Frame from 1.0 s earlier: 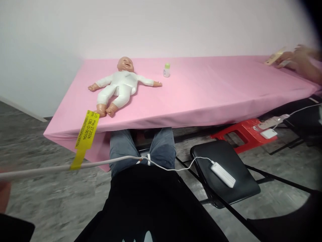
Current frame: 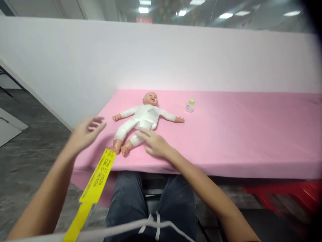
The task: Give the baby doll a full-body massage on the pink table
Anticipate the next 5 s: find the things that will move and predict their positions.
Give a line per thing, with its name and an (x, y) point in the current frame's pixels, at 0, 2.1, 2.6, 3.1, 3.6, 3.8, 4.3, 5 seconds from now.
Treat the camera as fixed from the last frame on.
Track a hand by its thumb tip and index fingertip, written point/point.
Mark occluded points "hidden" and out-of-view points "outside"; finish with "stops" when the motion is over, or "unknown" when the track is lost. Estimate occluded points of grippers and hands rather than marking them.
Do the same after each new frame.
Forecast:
baby doll in white bodysuit: (145, 117) (145, 117) (145, 117) (145, 117) (151, 125) (149, 131) (150, 132) (155, 128)

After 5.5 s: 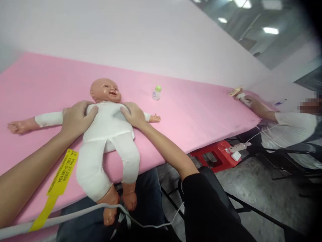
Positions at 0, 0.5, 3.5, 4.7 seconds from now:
baby doll in white bodysuit: (108, 126) (104, 130) (111, 132) (108, 132)
left hand: (100, 107)/(99, 106) (93, 110)/(95, 111) (101, 87)/(103, 86) (96, 86)/(101, 84)
right hand: (121, 107)/(121, 105) (121, 111)/(117, 108) (153, 59)/(138, 49) (110, 87)/(106, 83)

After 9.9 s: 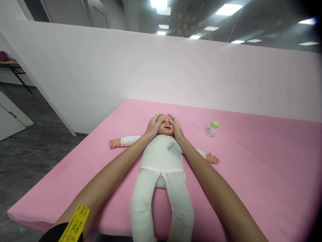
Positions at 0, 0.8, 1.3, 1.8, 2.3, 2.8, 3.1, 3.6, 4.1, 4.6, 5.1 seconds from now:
left hand: (163, 118)/(164, 115) (164, 118)/(164, 115) (164, 118)/(164, 115) (158, 116)/(163, 115) (167, 129)/(163, 115) stops
right hand: (169, 120)/(168, 115) (170, 119)/(168, 114) (170, 119)/(168, 115) (172, 119)/(169, 115) (168, 127)/(172, 115) (168, 132)/(171, 116) (167, 133)/(172, 116) (167, 132)/(173, 116) (171, 128)/(172, 115) (170, 130)/(172, 116) (169, 132)/(172, 116)

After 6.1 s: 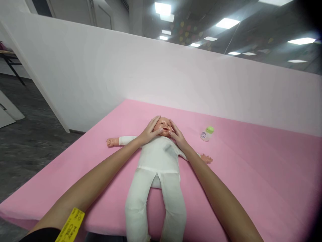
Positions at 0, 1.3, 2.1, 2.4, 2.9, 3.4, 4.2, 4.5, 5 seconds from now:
baby doll in white bodysuit: (159, 161) (159, 158) (158, 154) (159, 154) (157, 154) (157, 155) (157, 158) stops
left hand: (163, 129)/(161, 116) (166, 131)/(161, 114) (165, 129)/(161, 113) (163, 127)/(162, 114) (159, 124)/(161, 115) (159, 125)/(161, 115) (159, 127)/(160, 116) (163, 132)/(161, 117) (158, 125)/(162, 117)

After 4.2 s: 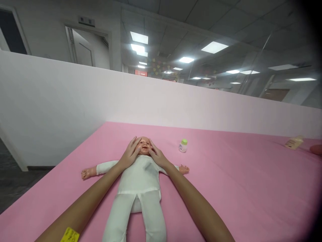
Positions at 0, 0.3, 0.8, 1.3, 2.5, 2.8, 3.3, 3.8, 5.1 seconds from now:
left hand: (140, 148)/(141, 138) (144, 152)/(141, 138) (139, 147)/(142, 138) (144, 150)/(143, 138) (134, 142)/(136, 141) (135, 139)/(137, 136) (178, 135)/(178, 138) (166, 133)/(173, 134) (165, 138)/(173, 140)
right hand: (148, 149)/(149, 139) (146, 153)/(150, 139) (149, 151)/(150, 139) (147, 153)/(151, 138) (160, 142)/(157, 139) (188, 133)/(185, 133) (192, 135)/(188, 134) (182, 135)/(179, 135) (185, 137)/(183, 136)

